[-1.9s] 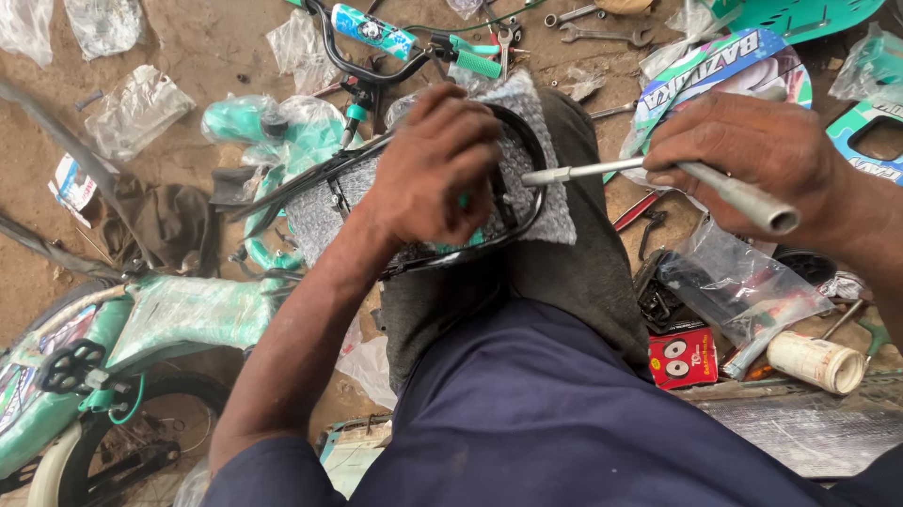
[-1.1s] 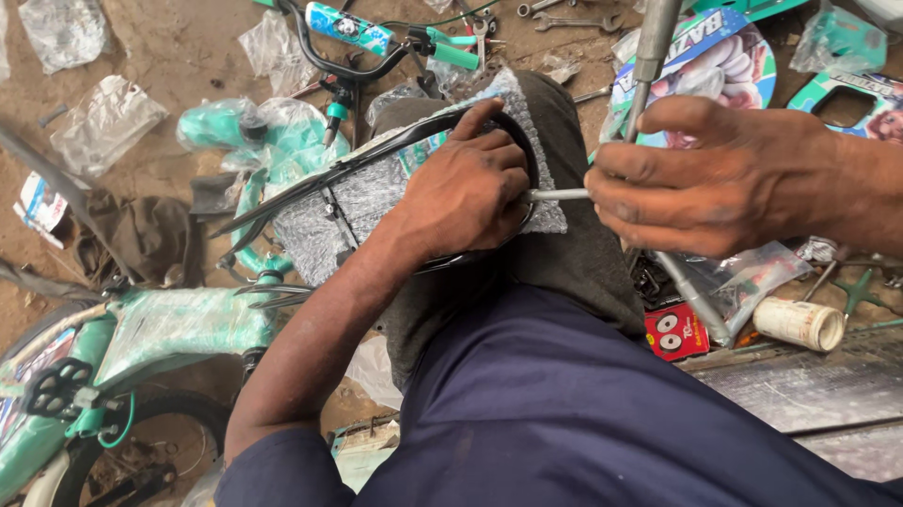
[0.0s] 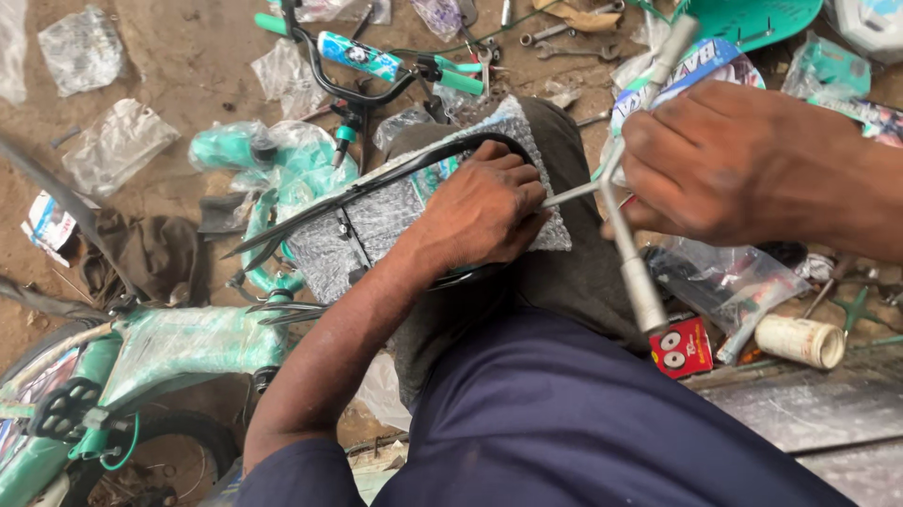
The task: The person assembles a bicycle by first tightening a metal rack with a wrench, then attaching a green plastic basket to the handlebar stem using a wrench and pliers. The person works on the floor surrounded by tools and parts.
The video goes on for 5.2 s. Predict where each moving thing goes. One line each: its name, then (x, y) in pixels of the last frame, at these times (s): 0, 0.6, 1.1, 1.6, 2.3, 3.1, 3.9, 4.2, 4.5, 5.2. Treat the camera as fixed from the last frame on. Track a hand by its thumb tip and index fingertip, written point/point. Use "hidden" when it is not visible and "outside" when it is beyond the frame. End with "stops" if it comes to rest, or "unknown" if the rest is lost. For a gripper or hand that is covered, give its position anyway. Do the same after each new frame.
black metal bicycle rack with bubble-wrapped seat: (412, 211) (413, 217) (407, 227) (408, 218) (411, 221) (406, 233) (403, 222) (408, 227) stops
Y-shaped metal socket wrench: (604, 183) (610, 188) (608, 193) (617, 198) (613, 202) (604, 206) (623, 201) (626, 196) stops
left hand: (547, 218)/(521, 210) (543, 225)/(526, 212) (551, 225)/(537, 215) (554, 224)/(536, 213) (548, 227)/(530, 219) (549, 235)/(537, 219) (554, 229)/(536, 221) (554, 226)/(536, 217) (551, 226)/(534, 217) (549, 234)/(541, 215)
right hand: (627, 208)/(657, 156) (618, 205)/(614, 139) (635, 189)/(659, 172) (611, 192)/(649, 214) (660, 207)/(648, 154) (637, 234)/(592, 171) (666, 192)/(640, 177) (641, 201)/(591, 176) (618, 224)/(630, 199) (618, 195)/(579, 190)

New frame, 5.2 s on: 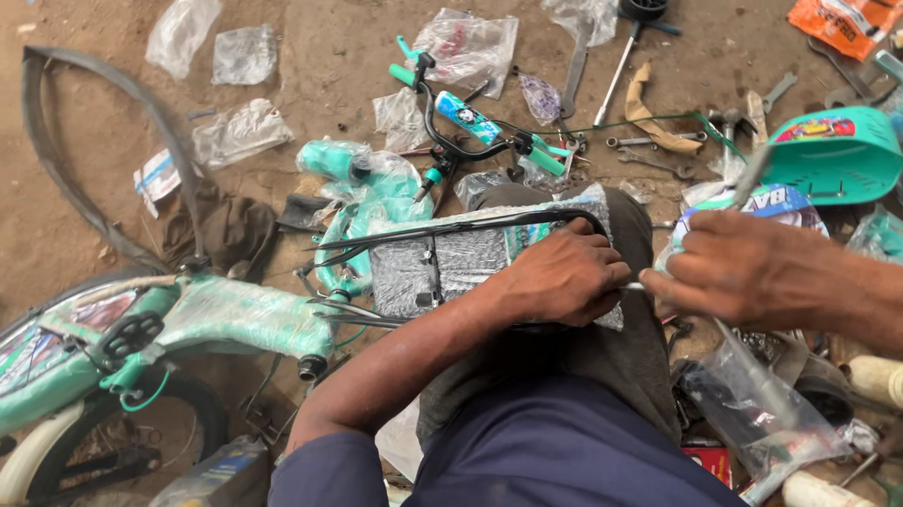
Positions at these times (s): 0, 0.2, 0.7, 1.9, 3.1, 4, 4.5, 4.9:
Y-shaped metal socket wrench: (691, 284) (684, 282) (691, 269) (695, 219) (677, 205) (692, 211) (684, 223) (688, 207)
left hand: (612, 303)/(609, 284) (609, 304)/(613, 284) (600, 306)/(612, 271) (591, 242)/(601, 215) (608, 232)/(596, 223) (609, 237)/(596, 225) (609, 242)/(595, 230) (603, 233)/(592, 222)
right hand: (685, 287)/(648, 272) (676, 305)/(652, 279) (643, 286)/(644, 284) (691, 234)/(631, 217) (706, 216)/(712, 202) (687, 205)/(725, 229) (678, 210)/(705, 225) (730, 223)/(688, 188)

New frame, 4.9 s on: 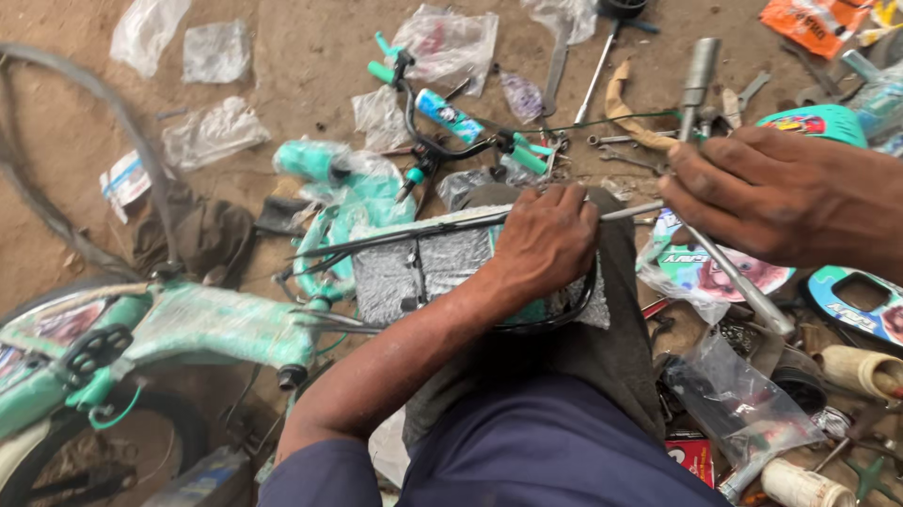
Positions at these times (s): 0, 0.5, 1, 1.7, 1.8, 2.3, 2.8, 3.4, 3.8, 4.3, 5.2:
Y-shaped metal socket wrench: (674, 203) (673, 193) (669, 207) (677, 221) (674, 225) (661, 208) (677, 213) (671, 204) (668, 207) (657, 211) (684, 229)
left hand: (590, 229)/(580, 218) (586, 227)/(577, 221) (600, 232)/(578, 221) (588, 241)/(579, 230) (588, 238)/(579, 231) (587, 236)/(579, 224) (589, 237)/(581, 226) (580, 237)/(571, 228) (599, 239)/(581, 227) (587, 239)/(574, 232) (578, 252)/(546, 214)
right hand: (714, 219)/(675, 184) (667, 219)/(671, 179) (662, 227)/(684, 206) (708, 216)/(668, 205) (695, 205)/(665, 196) (643, 213)/(676, 211) (702, 161)/(705, 142) (654, 210)/(674, 193) (645, 203)/(690, 229) (658, 229)/(644, 201) (625, 227)/(651, 243)

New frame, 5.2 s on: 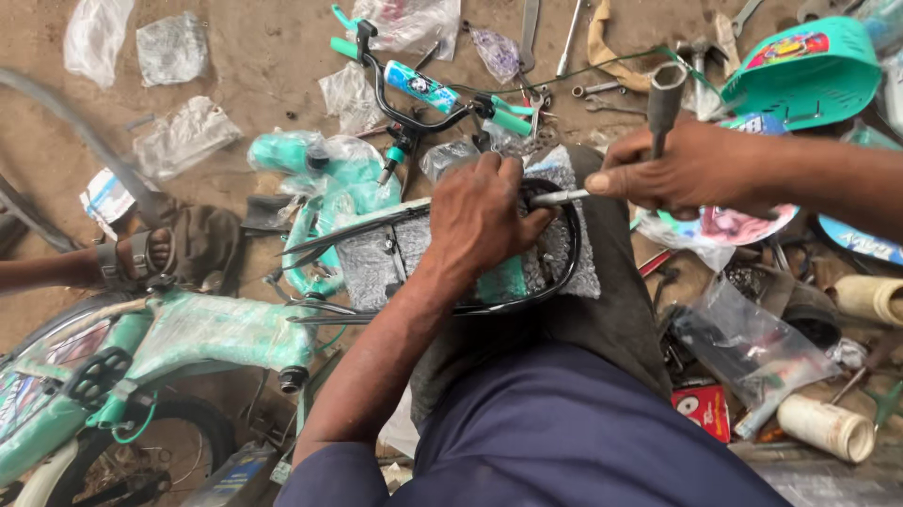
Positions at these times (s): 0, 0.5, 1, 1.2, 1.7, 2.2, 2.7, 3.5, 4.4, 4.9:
black metal bicycle rack with bubble-wrapped seat: (451, 251) (451, 246) (446, 246) (447, 249) (455, 248) (399, 241) outside (534, 78) (531, 66) (522, 51)
Y-shaped metal socket wrench: (652, 176) (657, 188) (661, 176) (658, 184) (644, 173) outside (622, 64) (647, 61) (626, 149) (614, 148)
left hand: (547, 215)/(508, 180) (541, 214)/(508, 177) (543, 216)/(507, 181) (542, 215)/(508, 180) (518, 228)/(484, 152) (449, 221)/(447, 173) outside (510, 178)/(454, 86) (535, 146)/(458, 71) (512, 129)/(457, 61)
right hand: (591, 183)/(621, 195) (642, 203)/(604, 182) (641, 189)/(598, 178) (643, 194)/(592, 184) (609, 199)/(584, 172) outside/(748, 17) (620, 35)/(609, 14) (627, 53)/(633, 64) (609, 160)/(587, 138) (578, 159)/(579, 136)

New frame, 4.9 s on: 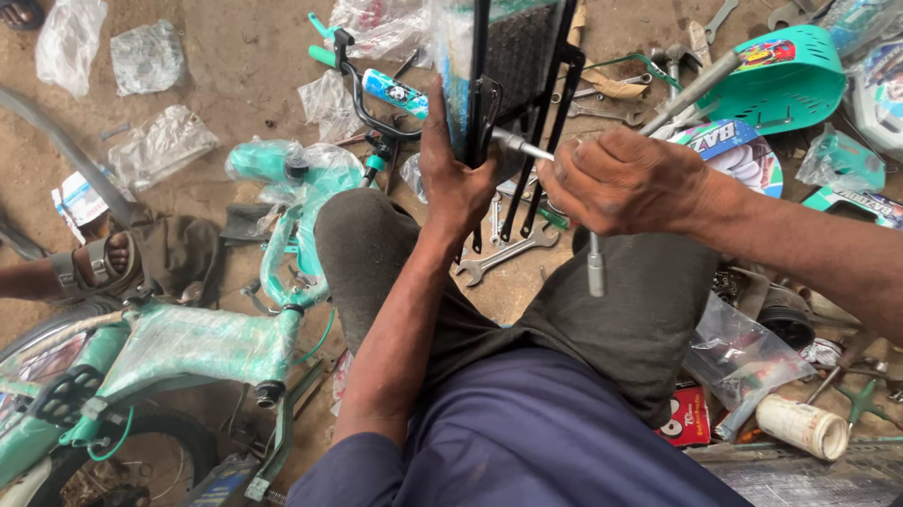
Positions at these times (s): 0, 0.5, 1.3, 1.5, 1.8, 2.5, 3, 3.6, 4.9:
black metal bicycle rack with bubble-wrapped seat: (501, 68) (494, 74) (485, 67) (484, 79) (494, 71) (500, 74) (504, 63) (501, 67) (507, 64)
Y-shaped metal socket wrench: (593, 169) (588, 162) (566, 183) (610, 191) (593, 174) (577, 168) (588, 177) (580, 172) (581, 183)
left hand: (493, 144)/(435, 79) (492, 133)/(426, 72) (478, 127)/(416, 76) (479, 120)/(411, 68) (488, 121)/(421, 66) (486, 119)/(429, 67) (490, 121)/(428, 70) stops
right hand: (557, 180)/(557, 157) (554, 162)/(559, 147) (591, 151)/(550, 157) (585, 187)/(582, 158) (566, 175)/(560, 165) (554, 163)/(552, 147) (566, 169)/(553, 156) (557, 171)/(548, 152) (558, 190)/(550, 161)

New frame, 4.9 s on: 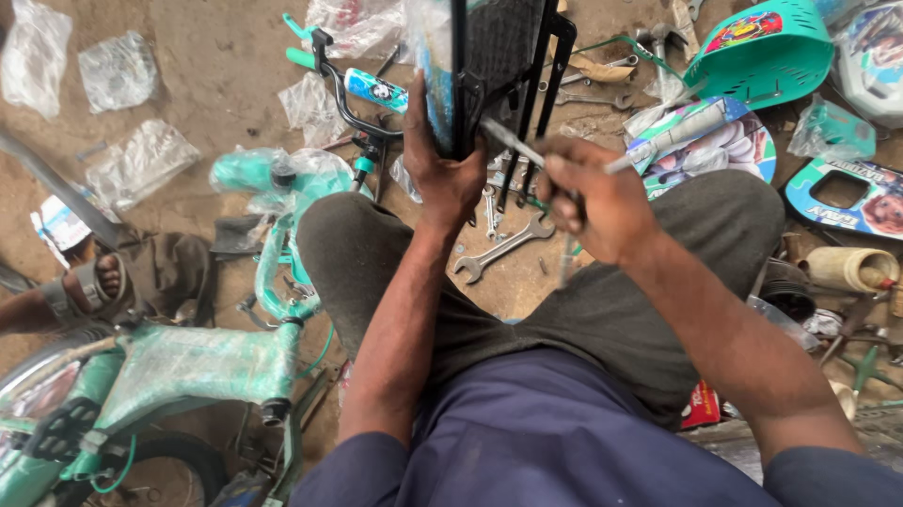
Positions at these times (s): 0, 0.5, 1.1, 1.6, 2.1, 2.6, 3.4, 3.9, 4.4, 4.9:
black metal bicycle rack with bubble-wrapped seat: (488, 63) (493, 65) (490, 70) (490, 66) (503, 72) (490, 64) (486, 61) (459, 69) (471, 73) (501, 71)
Y-shaped metal socket wrench: (571, 179) (571, 173) (567, 182) (579, 171) (571, 193) (574, 179) (556, 192) (588, 135) (597, 125) (622, 137)
left hand: (479, 123)/(413, 77) (481, 128)/(418, 76) (480, 128)/(413, 81) (480, 126)/(414, 82) (484, 133)/(431, 90) (475, 128)/(414, 81) (469, 123)/(416, 79) (453, 119)/(386, 78) (463, 122)/(405, 77) (477, 127)/(427, 85)
right hand: (549, 188)/(538, 158) (553, 177)/(535, 153) (543, 183)/(537, 157) (549, 170)/(537, 152) (558, 173)/(541, 158) (546, 178)/(536, 150) (551, 170)/(529, 163) (566, 131)/(560, 110) (571, 116)/(572, 111) (590, 109)/(578, 95)

